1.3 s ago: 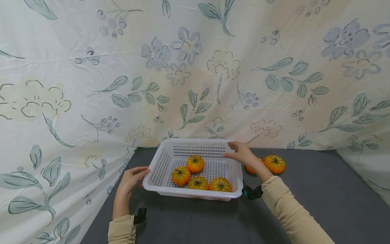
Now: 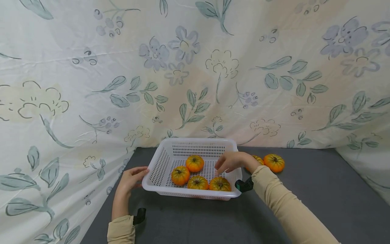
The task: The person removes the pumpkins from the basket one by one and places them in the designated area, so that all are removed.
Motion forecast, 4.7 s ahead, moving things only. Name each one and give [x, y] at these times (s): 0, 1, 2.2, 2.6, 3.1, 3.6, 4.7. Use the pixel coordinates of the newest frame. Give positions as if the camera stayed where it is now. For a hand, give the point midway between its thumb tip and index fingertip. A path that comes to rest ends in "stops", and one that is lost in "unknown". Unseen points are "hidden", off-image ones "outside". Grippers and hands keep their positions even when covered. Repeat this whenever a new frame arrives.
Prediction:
small orange pumpkin: [220, 185] [220, 185] [216, 186] [216, 186] [215, 186] [213, 184] [213, 172]
right hand: [216, 173] [214, 183] [215, 186] [215, 186] [214, 185] [213, 181] [215, 169]

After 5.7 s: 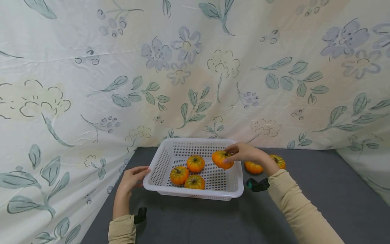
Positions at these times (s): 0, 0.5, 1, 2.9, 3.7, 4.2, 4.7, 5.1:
small orange pumpkin: [222, 159] [230, 155] [238, 151] [279, 150] [291, 157] [294, 163] [295, 166] [295, 166]
right hand: [225, 156] [233, 152] [242, 149] [286, 147] [300, 156] [303, 162] stops

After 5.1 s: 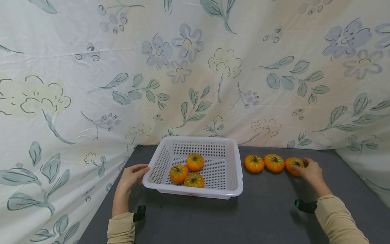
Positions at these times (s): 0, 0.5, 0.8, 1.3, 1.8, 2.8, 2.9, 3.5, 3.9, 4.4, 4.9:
right hand: [302, 162] [298, 156] [293, 153] [283, 146] [269, 143] [246, 141] [244, 141] [231, 139] [226, 140] [220, 145] [213, 153]

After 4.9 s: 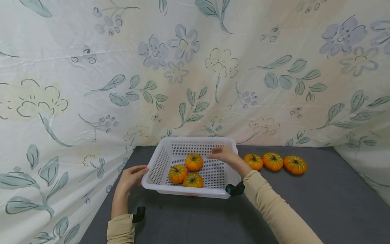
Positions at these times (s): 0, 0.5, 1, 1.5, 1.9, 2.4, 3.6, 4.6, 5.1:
right hand: [211, 153] [205, 160] [200, 166] [195, 169] [192, 170] [192, 174] [193, 180] [193, 181] [194, 183]

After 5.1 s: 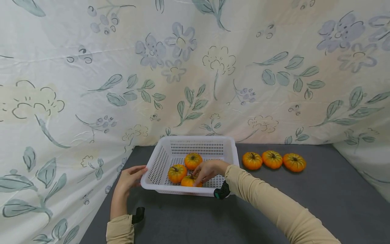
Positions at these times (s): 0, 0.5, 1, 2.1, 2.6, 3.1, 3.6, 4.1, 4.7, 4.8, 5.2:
small orange pumpkin: [191, 182] [191, 181] [191, 180] [198, 169] [204, 167] [213, 160] [229, 156] [244, 157] [250, 168] [250, 169] [254, 173]
right hand: [193, 182] [193, 182] [193, 179] [203, 167] [208, 164] [219, 158] [236, 154] [251, 155] [257, 167] [257, 168] [260, 173]

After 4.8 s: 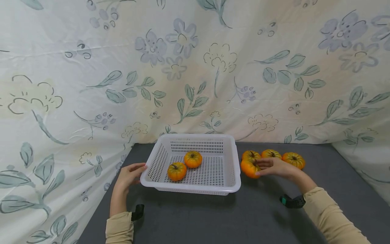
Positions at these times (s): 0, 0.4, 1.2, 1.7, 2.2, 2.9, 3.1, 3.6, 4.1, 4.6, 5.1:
right hand: [257, 167] [259, 171] [260, 168] [261, 167] [259, 161] [253, 149] [250, 147] [238, 142] [227, 140] [219, 137] [213, 140]

